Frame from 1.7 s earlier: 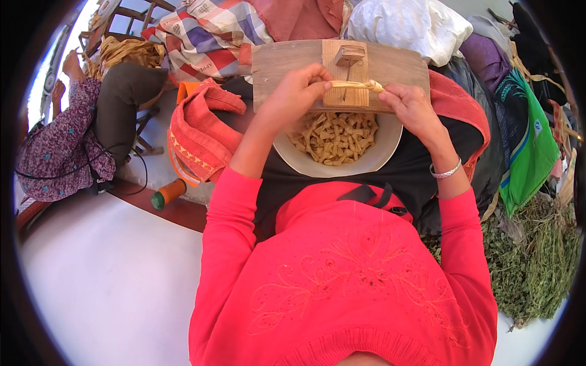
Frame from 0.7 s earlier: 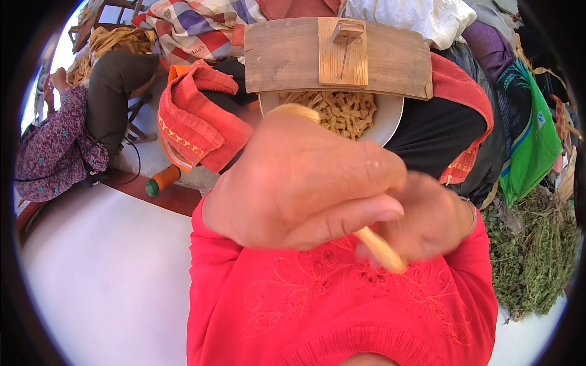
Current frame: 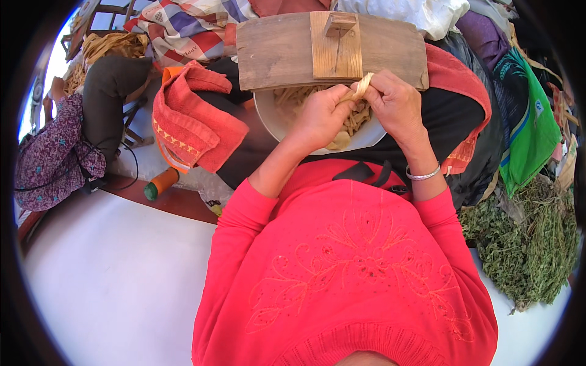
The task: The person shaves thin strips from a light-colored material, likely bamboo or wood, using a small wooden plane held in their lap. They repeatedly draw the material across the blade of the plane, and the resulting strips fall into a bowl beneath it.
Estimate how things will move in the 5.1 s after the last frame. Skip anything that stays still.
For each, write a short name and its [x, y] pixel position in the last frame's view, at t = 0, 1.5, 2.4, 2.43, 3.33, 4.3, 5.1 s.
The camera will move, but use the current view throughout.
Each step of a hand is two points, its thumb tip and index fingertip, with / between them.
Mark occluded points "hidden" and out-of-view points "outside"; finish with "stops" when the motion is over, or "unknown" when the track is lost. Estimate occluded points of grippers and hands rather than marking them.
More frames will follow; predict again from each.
pale yellow pliable strip: [361, 88] [364, 98] [338, 60] [335, 64] [393, 73] [359, 101] [345, 93]
left hand: [357, 104]/[359, 101] [353, 106]/[350, 102] [318, 53]/[316, 55] [315, 54]/[313, 56] [366, 71]/[377, 70] [357, 113]/[359, 90] [332, 106]/[332, 102]
right hand: [365, 85]/[364, 78] [359, 105]/[353, 98] [359, 60]/[357, 60] [359, 62]/[358, 61] [379, 70]/[358, 63] [361, 98]/[344, 101] [381, 82]/[379, 65]

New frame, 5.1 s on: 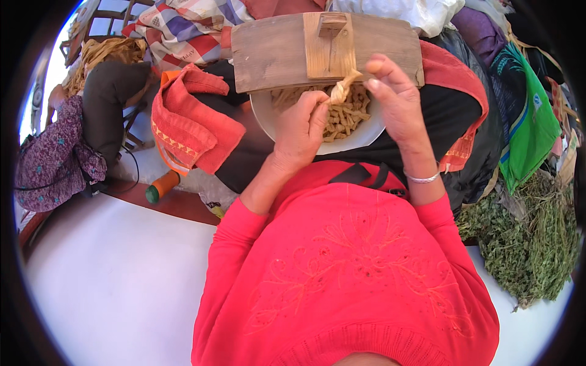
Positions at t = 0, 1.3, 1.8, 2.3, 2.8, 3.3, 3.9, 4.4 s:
pale yellow pliable strip: [340, 91] [331, 57] [333, 66] [305, 109] [338, 106] [348, 134] [353, 126] [365, 83]
short knotted yellow piece: hidden hidden [354, 83] [364, 90] hidden hidden hidden hidden
left hand: [327, 105]/[327, 101] [318, 49]/[318, 52] [343, 74]/[342, 67] [318, 79]/[318, 75] [356, 116]/[352, 108] [354, 151]/[356, 132] [346, 114]/[346, 120] [373, 107]/[376, 97]
right hand: [375, 80]/[373, 62] [353, 56]/[353, 56] [361, 90]/[353, 82] [378, 105]/[387, 106] [362, 116]/[371, 116] [356, 125]/[356, 106] [364, 114]/[373, 121] [364, 78]/[359, 61]

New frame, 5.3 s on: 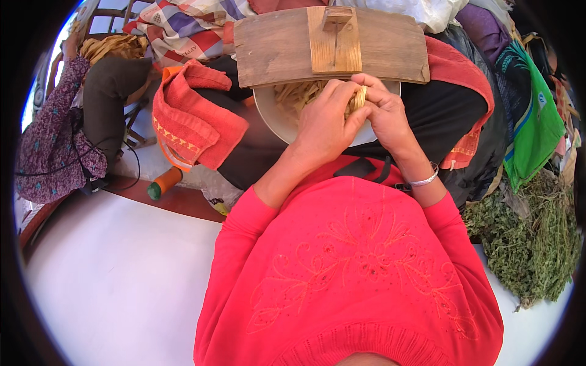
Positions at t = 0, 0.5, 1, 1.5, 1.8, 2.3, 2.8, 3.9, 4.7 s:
pale yellow pliable strip: [358, 98] [355, 96] [365, 103] [302, 92] [295, 78] [334, 93] [339, 96] [332, 82] [326, 75]
left hand: [361, 107]/[359, 91] [342, 112]/[339, 105] [352, 112]/[347, 110] [297, 88]/[313, 93] [299, 85]/[314, 85] [318, 103]/[319, 98] [324, 106]/[330, 122] [325, 87]/[325, 89] [321, 81]/[323, 77]
right hand: [358, 97]/[349, 91] [390, 79]/[387, 65] [374, 108]/[372, 99] [333, 131]/[308, 120] [313, 134]/[303, 129] [347, 80]/[343, 70] [364, 90]/[357, 73] [343, 72]/[336, 69] [329, 84]/[325, 78]

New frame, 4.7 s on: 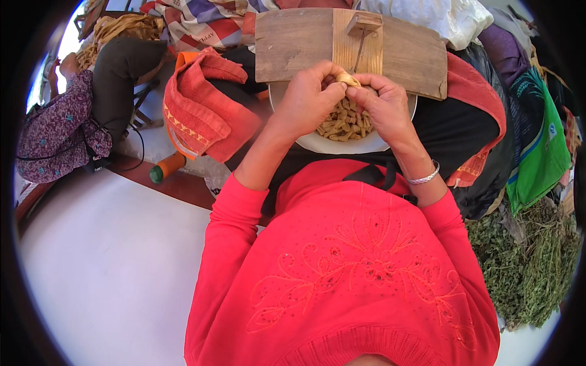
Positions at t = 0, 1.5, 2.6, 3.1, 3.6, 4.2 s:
pale yellow pliable strip: [347, 81] [354, 105] [361, 54] [355, 119] hidden hidden
left hand: [341, 86]/[343, 82] [350, 108]/[348, 76] [344, 52]/[345, 54] [347, 128]/[344, 113] [317, 84]/[313, 66] [375, 181]/[367, 179]
right hand: [349, 90]/[345, 83] [370, 110]/[364, 98] [379, 54]/[377, 51] [386, 111]/[388, 95] [374, 119]/[377, 117] [363, 151]/[362, 140]

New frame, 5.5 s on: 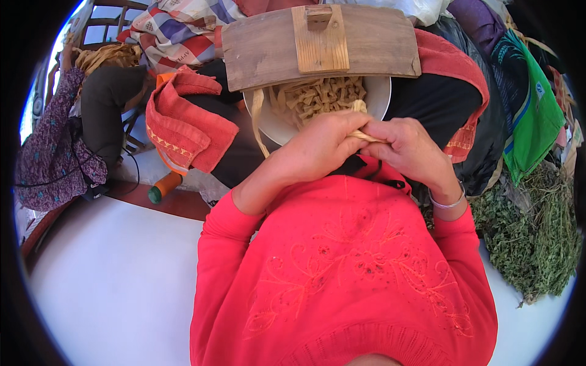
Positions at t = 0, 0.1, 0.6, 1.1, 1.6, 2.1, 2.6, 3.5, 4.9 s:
pale yellow pliable strip: [361, 135] [358, 138] [349, 119] [344, 107] [364, 55] [353, 82] [354, 73] [323, 53] [353, 61]
left hand: [363, 147]/[374, 128] [342, 143]/[348, 133] [314, 123]/[306, 117] [348, 73]/[335, 83] [363, 77]/[371, 69] [347, 89]/[350, 69] [345, 78]/[349, 85] [306, 54]/[307, 57] [357, 86]/[358, 61]
right hand: [371, 141]/[378, 137] [382, 145]/[388, 141] [387, 98]/[390, 107] [350, 115]/[360, 126] [365, 53]/[355, 39] [353, 77]/[336, 79] [360, 65]/[359, 61] [347, 47]/[343, 50] [355, 60]/[345, 35]

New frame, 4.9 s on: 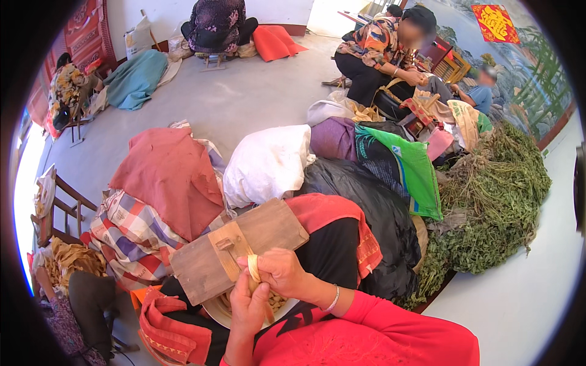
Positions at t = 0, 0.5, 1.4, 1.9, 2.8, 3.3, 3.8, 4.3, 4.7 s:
pale yellow pliable strip: [254, 270] [266, 282] [247, 288] [259, 288] [237, 258] [240, 273] [278, 305] [260, 265] [266, 280]
left hand: [263, 283]/[257, 266] [258, 288]/[257, 276] [246, 296]/[243, 292] [258, 289]/[255, 289] [226, 255]/[227, 256] [230, 272]/[231, 272] [244, 280]/[256, 282] [263, 275]/[264, 272] [265, 287]/[258, 275]
right hand: [254, 269]/[241, 258] [259, 280]/[261, 285] [267, 255]/[258, 246] [268, 284]/[263, 283] [252, 247]/[250, 246] [251, 268]/[249, 261] [276, 314]/[270, 320] [259, 264]/[258, 260] [265, 276]/[260, 284]

